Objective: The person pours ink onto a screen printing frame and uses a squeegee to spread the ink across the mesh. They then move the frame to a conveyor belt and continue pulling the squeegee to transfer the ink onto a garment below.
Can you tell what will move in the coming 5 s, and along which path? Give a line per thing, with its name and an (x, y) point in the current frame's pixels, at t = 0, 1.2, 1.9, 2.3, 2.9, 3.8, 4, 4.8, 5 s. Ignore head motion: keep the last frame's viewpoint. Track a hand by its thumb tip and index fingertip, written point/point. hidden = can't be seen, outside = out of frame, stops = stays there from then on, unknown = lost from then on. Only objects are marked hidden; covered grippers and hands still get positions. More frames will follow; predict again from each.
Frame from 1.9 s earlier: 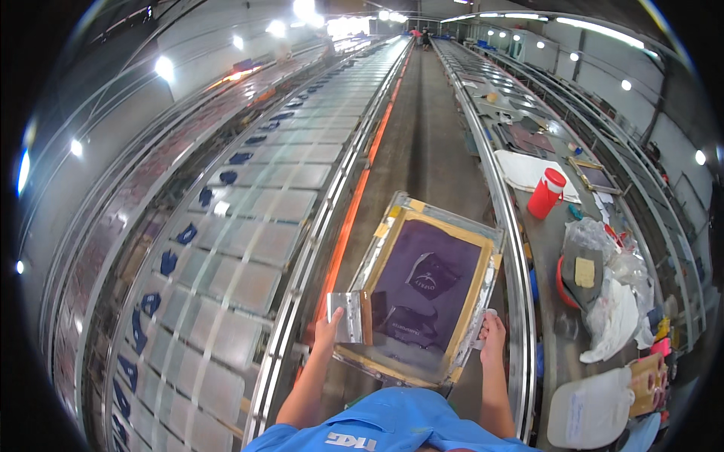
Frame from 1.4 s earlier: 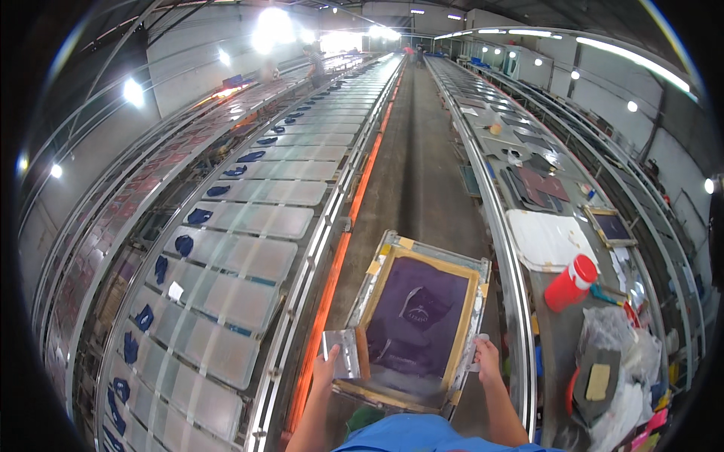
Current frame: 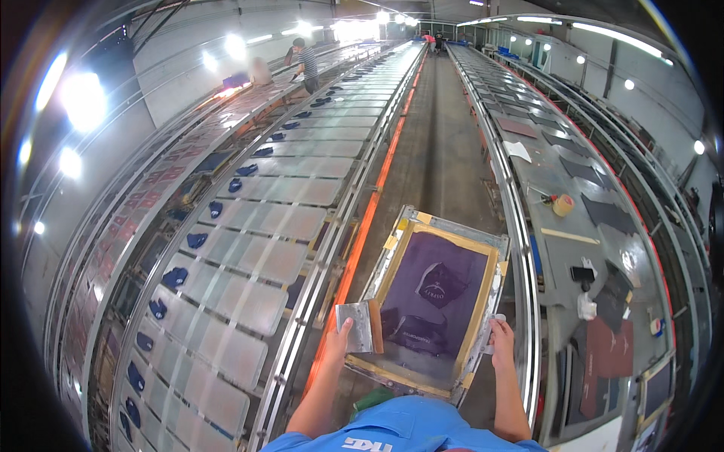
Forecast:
screen printing frame with purple mesh: (428, 302) (441, 151) (455, 127) (490, 109) (523, 125) (522, 118) (522, 116) stops
metal squeegee with orange blade: (360, 327) (402, 168) (419, 136) (453, 108) (504, 117) (506, 107) (514, 112) stops
left hand: (349, 320)/(352, 325) (396, 160)/(396, 170) (418, 129)/(417, 137) (452, 101)/(451, 108) (504, 112)/(504, 118) (503, 108)/(502, 107) (511, 111)/(510, 112) stops
right hand: (492, 322)/(491, 323) (477, 154)/(476, 157) (477, 126)/(478, 127) (507, 110)/(511, 115) (538, 138)/(540, 141) (535, 126)/(538, 129) (534, 124)/(537, 127) stops

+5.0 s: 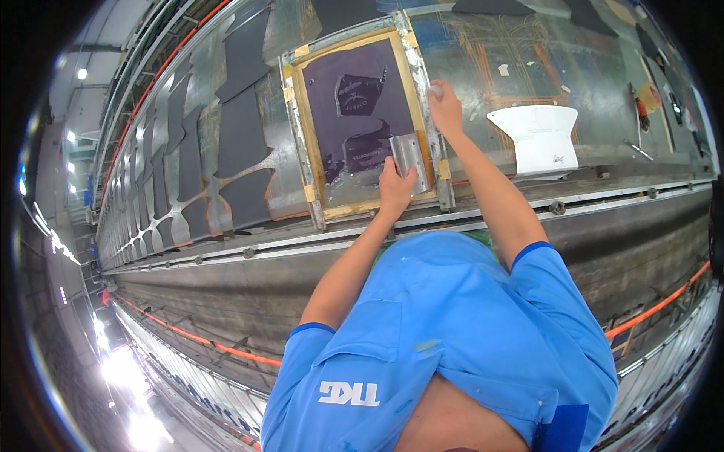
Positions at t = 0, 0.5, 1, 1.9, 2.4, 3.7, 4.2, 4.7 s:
metal squeegee with orange blade: (411, 163) (388, 159) (353, 163) (347, 190) (355, 157) (304, 209) (342, 160) (345, 191)
left hand: (411, 168)/(399, 166) (387, 168)/(375, 167) (356, 178)/(344, 179) (336, 208)/(337, 194) (361, 171)/(354, 178) (306, 217)/(298, 212) (345, 181)/(335, 170) (336, 216)/(333, 192)

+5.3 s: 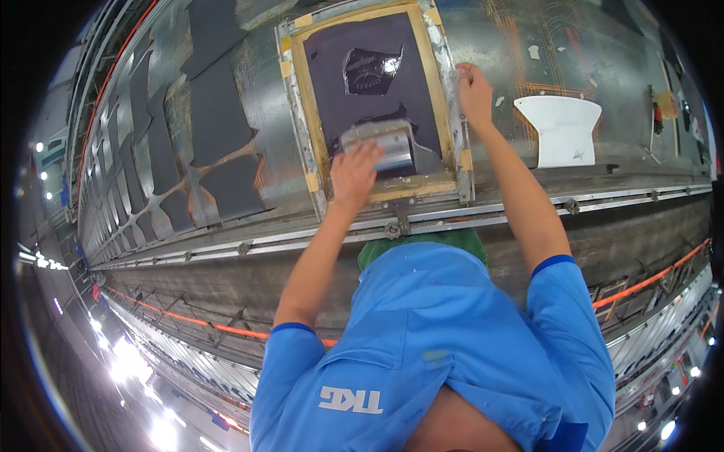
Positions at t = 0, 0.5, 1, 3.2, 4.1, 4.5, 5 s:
screen printing frame with purple mesh: (373, 99) (371, 101) (371, 103) (371, 101) (367, 100) (367, 95) (343, 98)
metal squeegee with orange blade: (382, 153) (369, 57) (386, 147) (389, 205) (392, 133) (351, 162) (369, 148)
left hand: (369, 168)/(380, 147) (354, 68)/(358, 56) (366, 155)/(377, 143) (379, 215)/(391, 198) (402, 150)/(396, 155) (358, 172)/(353, 177) (369, 169)/(360, 163)
right hand: (462, 71)/(459, 68) (462, 71)/(459, 68) (464, 72)/(461, 69) (457, 63)/(453, 59) (459, 63)/(456, 57) (460, 62)/(456, 56) (429, 44)/(425, 40)

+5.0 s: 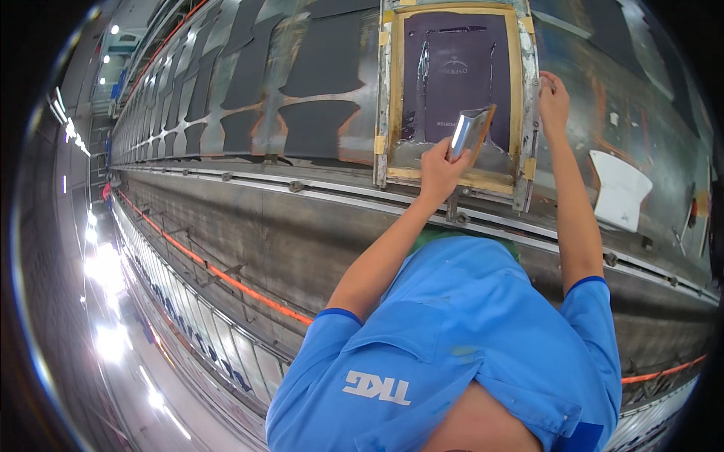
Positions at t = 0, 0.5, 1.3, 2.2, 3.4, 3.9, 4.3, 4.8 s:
screen printing frame with purple mesh: (455, 90) (334, 91) (332, 99) (330, 101) (333, 99) (331, 98) (335, 92) (333, 93)
metal squeegee with orange blade: (471, 136) (310, 134) (317, 151) (314, 156) (337, 62) (334, 117) (330, 93) (330, 106)
left hand: (464, 153)/(457, 146) (302, 150)/(300, 138) (305, 160)/(315, 146) (305, 158)/(315, 152) (326, 69)/(329, 62) (320, 114)/(329, 112) (320, 94)/(327, 89) (316, 103)/(326, 99)
right hand: (541, 77)/(538, 73) (409, 78)/(408, 74) (398, 82)/(400, 80) stops

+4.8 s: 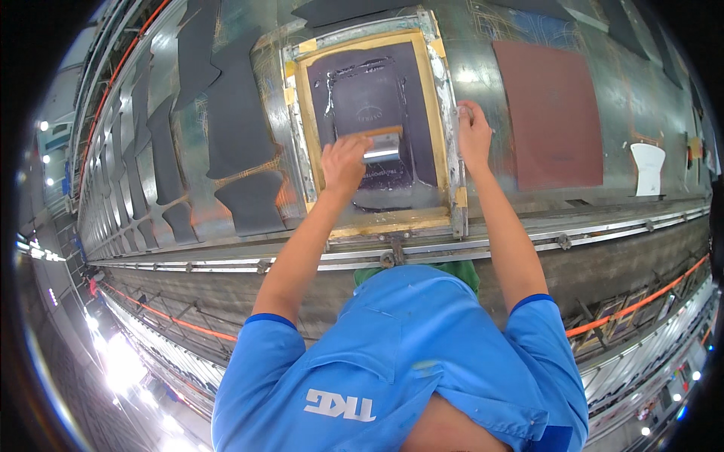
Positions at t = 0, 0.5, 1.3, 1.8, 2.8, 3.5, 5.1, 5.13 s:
screen printing frame with purple mesh: (373, 128) (370, 131) (370, 135) (249, 167) (245, 169) (243, 161) (244, 167) (245, 167)
metal squeegee with orange blade: (376, 147) (364, 71) (384, 205) (292, 221) (231, 119) (256, 213) (257, 207) (259, 218)
left hand: (355, 146)/(368, 139) (349, 76)/(352, 70) (379, 220)/(382, 202) (283, 237)/(287, 220) (224, 133)/(224, 121) (243, 221)/(249, 213) (249, 212)/(254, 208) (251, 219)/(256, 215)
right hand: (464, 109)/(462, 104) (459, 108)/(457, 104) (461, 91)/(457, 86) (319, 125)/(319, 118) (303, 139)/(305, 134) (306, 138)/(309, 131) (314, 136)/(317, 131) (314, 136)/(317, 130)

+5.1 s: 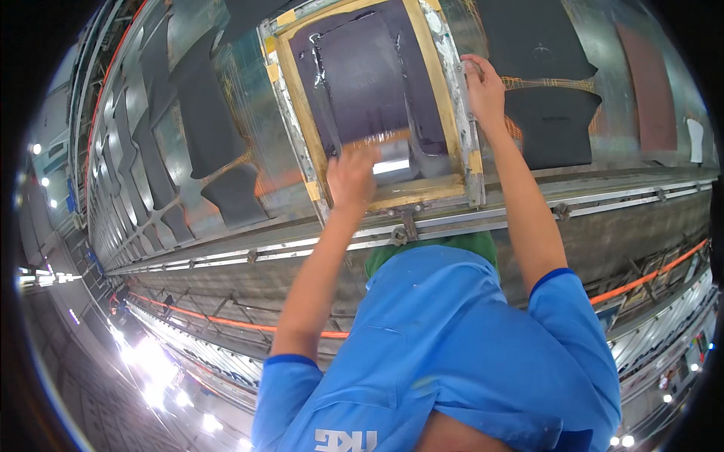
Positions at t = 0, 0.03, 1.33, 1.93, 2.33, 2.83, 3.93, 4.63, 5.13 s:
screen printing frame with purple mesh: (369, 96) (371, 96) (419, 43) (375, 94) (319, 117) (230, 159) (225, 164) (223, 149) (227, 130)
metal squeegee with orange blade: (380, 154) (384, 168) (374, 201) (391, 191) (358, 180) (271, 209) (218, 110) (247, 210) (204, 115)
left hand: (366, 161)/(377, 155) (369, 171)/(380, 165) (367, 206)/(370, 198) (379, 202)/(387, 187) (363, 205)/(355, 183) (264, 225)/(265, 209) (211, 125)/(213, 114) (238, 217)/(238, 209) (196, 126)/(195, 115)
right hand: (470, 67)/(466, 63) (470, 66)/(466, 61) (544, 71)/(547, 62) (461, 71)/(459, 63) (435, 51)/(428, 46) (285, 109)/(285, 105) (281, 121)/(283, 116) (277, 128)/(277, 120) (270, 138)/(271, 130)

